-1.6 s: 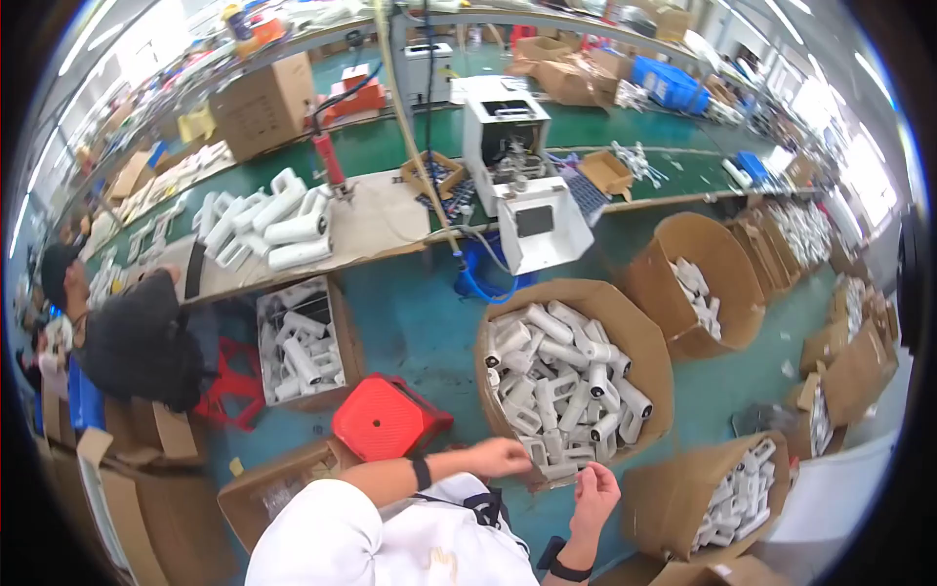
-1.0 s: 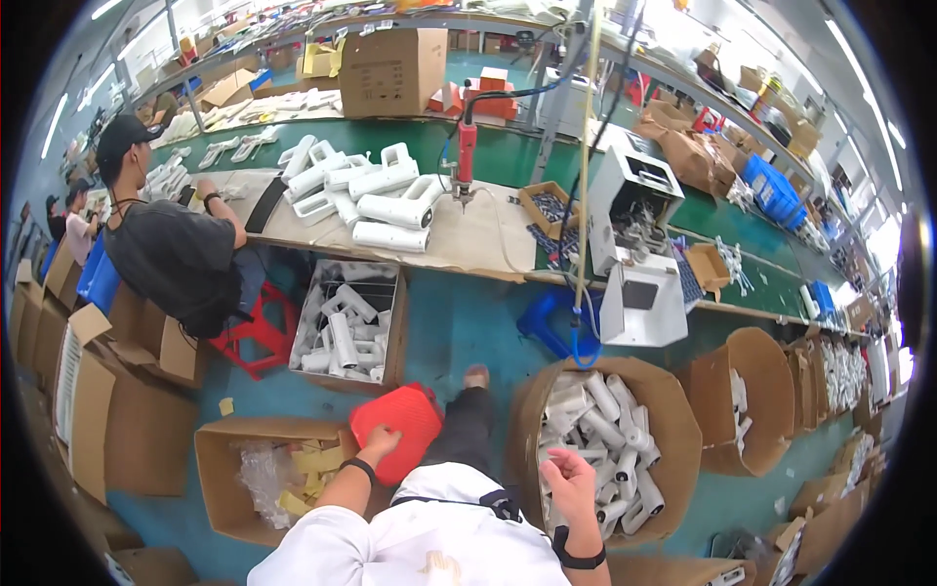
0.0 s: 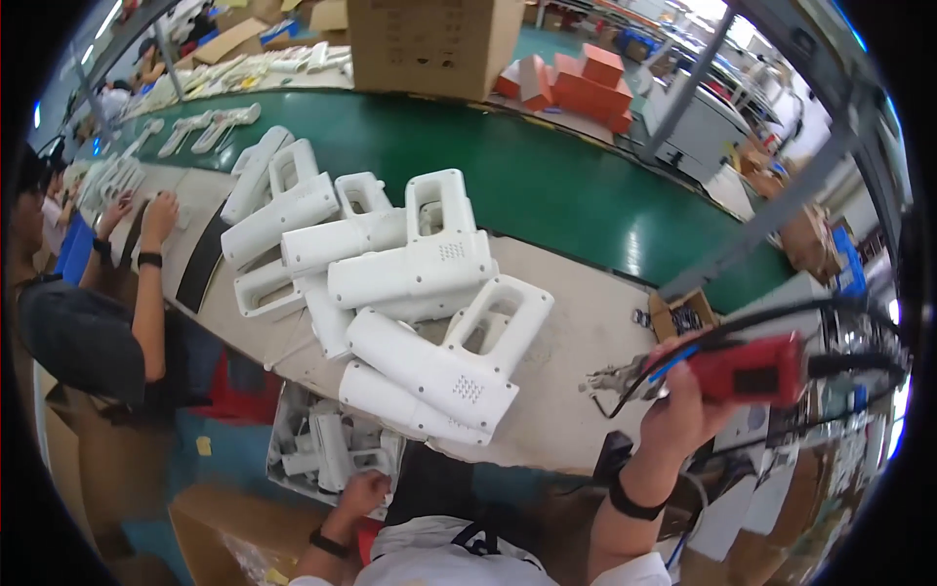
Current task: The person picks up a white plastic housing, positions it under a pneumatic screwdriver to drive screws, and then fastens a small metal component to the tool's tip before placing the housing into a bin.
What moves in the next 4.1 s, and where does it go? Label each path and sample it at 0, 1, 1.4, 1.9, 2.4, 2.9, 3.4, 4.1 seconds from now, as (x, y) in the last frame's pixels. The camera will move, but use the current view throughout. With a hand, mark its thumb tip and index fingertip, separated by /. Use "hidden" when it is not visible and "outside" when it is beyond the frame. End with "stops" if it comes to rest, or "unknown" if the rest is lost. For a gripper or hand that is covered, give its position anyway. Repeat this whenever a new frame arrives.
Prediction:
red pneumatic screwdriver: (728, 374) hidden (816, 522) (800, 512) (814, 508) (809, 446) (775, 386) (799, 465)
white plastic housing: (447, 359) (725, 387) (732, 383) (750, 414) stops
white plastic housing: (407, 406) (407, 406) (407, 406) (417, 390) (531, 403) (516, 395) stops
left hand: (388, 488)/(387, 487) (676, 375)/(710, 369) (689, 332)/(710, 328) (491, 378)/(489, 327) (478, 443)/(513, 445) (570, 418)/(562, 376) (574, 426)/(566, 388) (571, 414)/(567, 378)
right hand: (683, 353)/(723, 325) (784, 522)/(798, 500) (778, 501)/(791, 482) (762, 483)/(773, 461) (775, 459)/(782, 440) (762, 391)/(763, 389) (715, 343)/(712, 342) (750, 405)/(742, 407)

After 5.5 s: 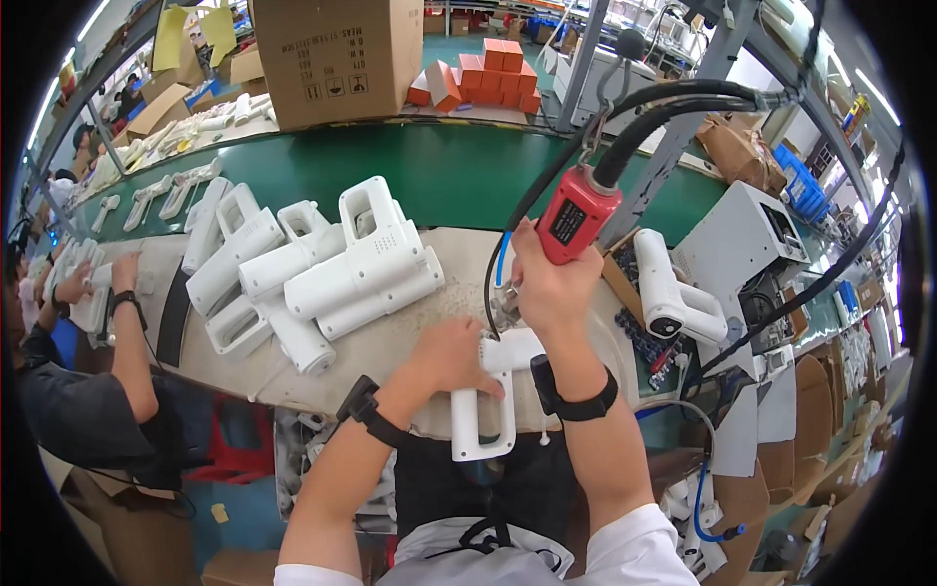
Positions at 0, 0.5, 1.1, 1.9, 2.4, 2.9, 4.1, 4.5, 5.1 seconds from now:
red pneumatic screwdriver: (568, 223) (633, 252) (644, 214) (554, 217) (526, 241) (612, 234) (612, 285) (628, 289) (663, 268)
white plastic housing: (490, 366) (494, 350) (503, 354) (504, 350) (506, 355) (504, 345) (496, 310) (488, 310) (487, 315)
left hand: (496, 395)/(470, 341) (501, 372)/(477, 325) (490, 376)/(453, 318) (497, 365)/(458, 320) (502, 379)/(460, 313) (500, 374)/(455, 309) (495, 345)/(460, 292) (489, 335)/(462, 287) (480, 346)/(453, 294)
right hand: (522, 222)/(523, 238) (568, 249)/(574, 248) (554, 211)/(559, 212) (496, 212)/(501, 221) (477, 241)/(483, 248) (537, 239)/(541, 236) (562, 289)/(568, 295) (548, 297)/(554, 294) (594, 272)/(595, 278)

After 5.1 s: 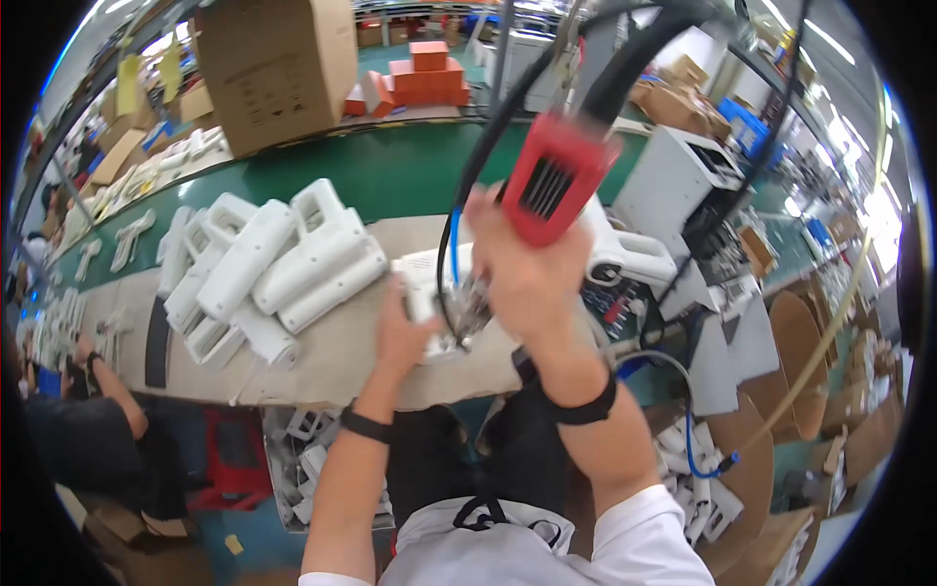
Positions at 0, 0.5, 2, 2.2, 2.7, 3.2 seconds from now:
red pneumatic screwdriver: (548, 188) (562, 122) (523, 151) (486, 160) (613, 133) (513, 198)
white plastic housing: (435, 287) (458, 491) hidden hidden hidden hidden
left hand: (433, 318)/(400, 272) (401, 512)/(401, 475) (599, 419)/(586, 407) (634, 394)/(615, 387) (593, 458)/(595, 425) (620, 534)/(614, 529)
right hand: (475, 198)/(483, 207) (565, 152)/(574, 140) (500, 162)/(519, 164) (480, 176)/(504, 162) (587, 94)/(592, 98) (561, 264)/(588, 236)

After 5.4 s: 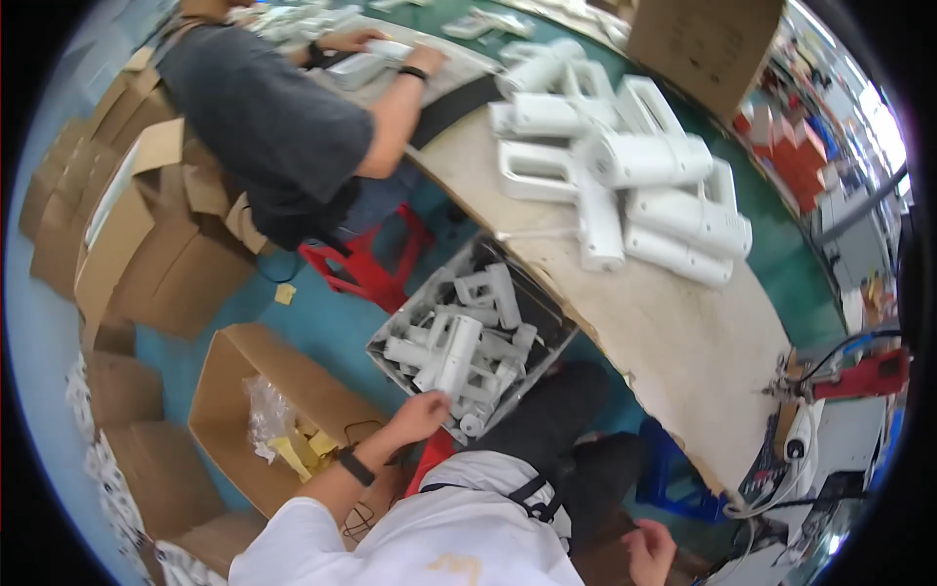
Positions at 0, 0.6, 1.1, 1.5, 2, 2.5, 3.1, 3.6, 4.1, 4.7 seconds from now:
red pneumatic screwdriver: (861, 378) (861, 378) (849, 360) (855, 427) (857, 436) (853, 448) (855, 455) hidden hidden (845, 400)
white plastic housing: (647, 154) (647, 154) (647, 154) (647, 154) (647, 154) (647, 154) (680, 135) (709, 388) (685, 370) (688, 377)
left hand: (446, 410)/(450, 406) (640, 291)/(646, 285) (675, 257)/(676, 250) (716, 273)/(718, 259) (727, 242)/(732, 204) (706, 261)/(718, 210) (650, 206)/(675, 134) (650, 451)/(698, 400) (699, 421)/(709, 382) (706, 424)/(712, 385)
right hand: (633, 535)/(640, 522) (859, 327)/(889, 332) (855, 343)/(863, 329) (859, 401)/(860, 391) (855, 412)/(854, 398) (847, 420)/(847, 417) (849, 424)/(853, 423) (866, 448)/(865, 446) (865, 425)/(862, 427) (837, 368)/(836, 374)

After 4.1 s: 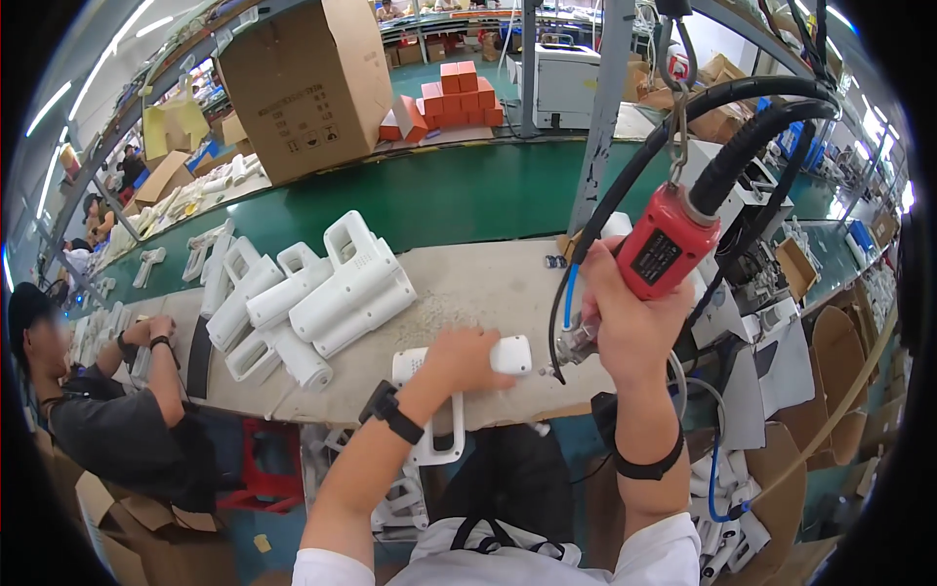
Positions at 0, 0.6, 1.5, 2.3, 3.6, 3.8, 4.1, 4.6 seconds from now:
red pneumatic screwdriver: (656, 255) (573, 250) (567, 267) (470, 231) (476, 186) (458, 192) (448, 202) (454, 174)
white plastic housing: (448, 375) (450, 381) (454, 365) (465, 370) (478, 358) stops
left hand: (508, 388)/(490, 353) (511, 386)/(488, 357) (492, 382)/(468, 335) (475, 393)/(446, 348) (469, 385)/(427, 335) stops
right hand: (592, 248)/(598, 249) (522, 244)/(532, 246) (519, 263)/(528, 269) (420, 240)/(429, 250) (393, 199)/(407, 205) (386, 203)/(401, 209) (387, 215)/(397, 219) (387, 189)/(394, 203)

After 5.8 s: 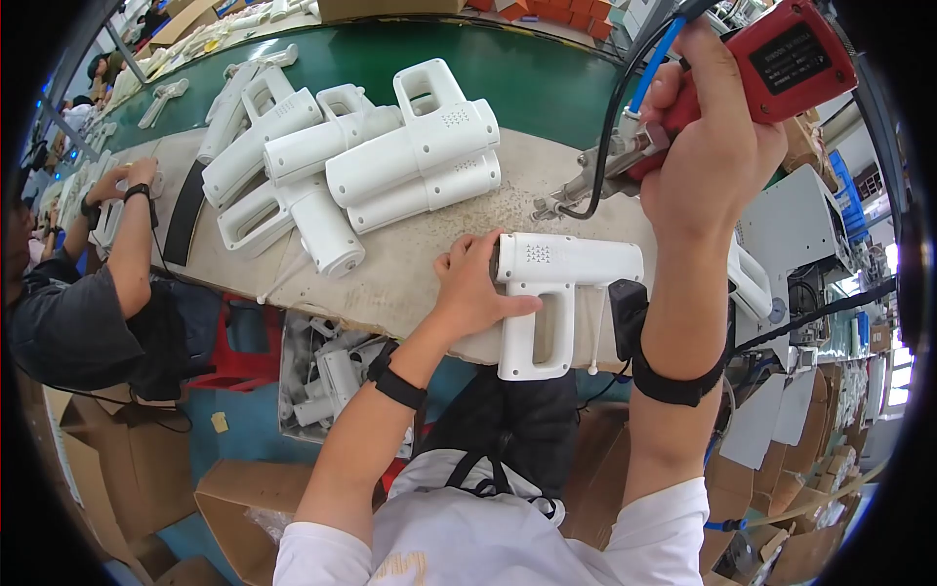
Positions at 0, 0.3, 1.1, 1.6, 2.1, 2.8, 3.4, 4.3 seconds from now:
red pneumatic screwdriver: (754, 85) (749, 84) (751, 84) (764, 82) (807, 99) (812, 105) (772, 129) (854, 120)
white plastic housing: (556, 275) (557, 275) (556, 274) (557, 276) (559, 278) (560, 282) (555, 295) (546, 284)
left hand: (535, 308)/(495, 235) (533, 308)/(493, 234) (535, 309)/(500, 233) (532, 309)/(497, 232) (539, 263)/(511, 198) (547, 253)/(541, 233) (532, 262)/(528, 237) (526, 267)/(503, 215)
right hand: (691, 26)/(675, 51) (689, 30)/(673, 52) (707, 21)/(685, 57) (705, 27)/(684, 48) (734, 32)/(719, 68) (757, 41)/(735, 86) (730, 68)/(700, 88) (821, 46)/(774, 29)

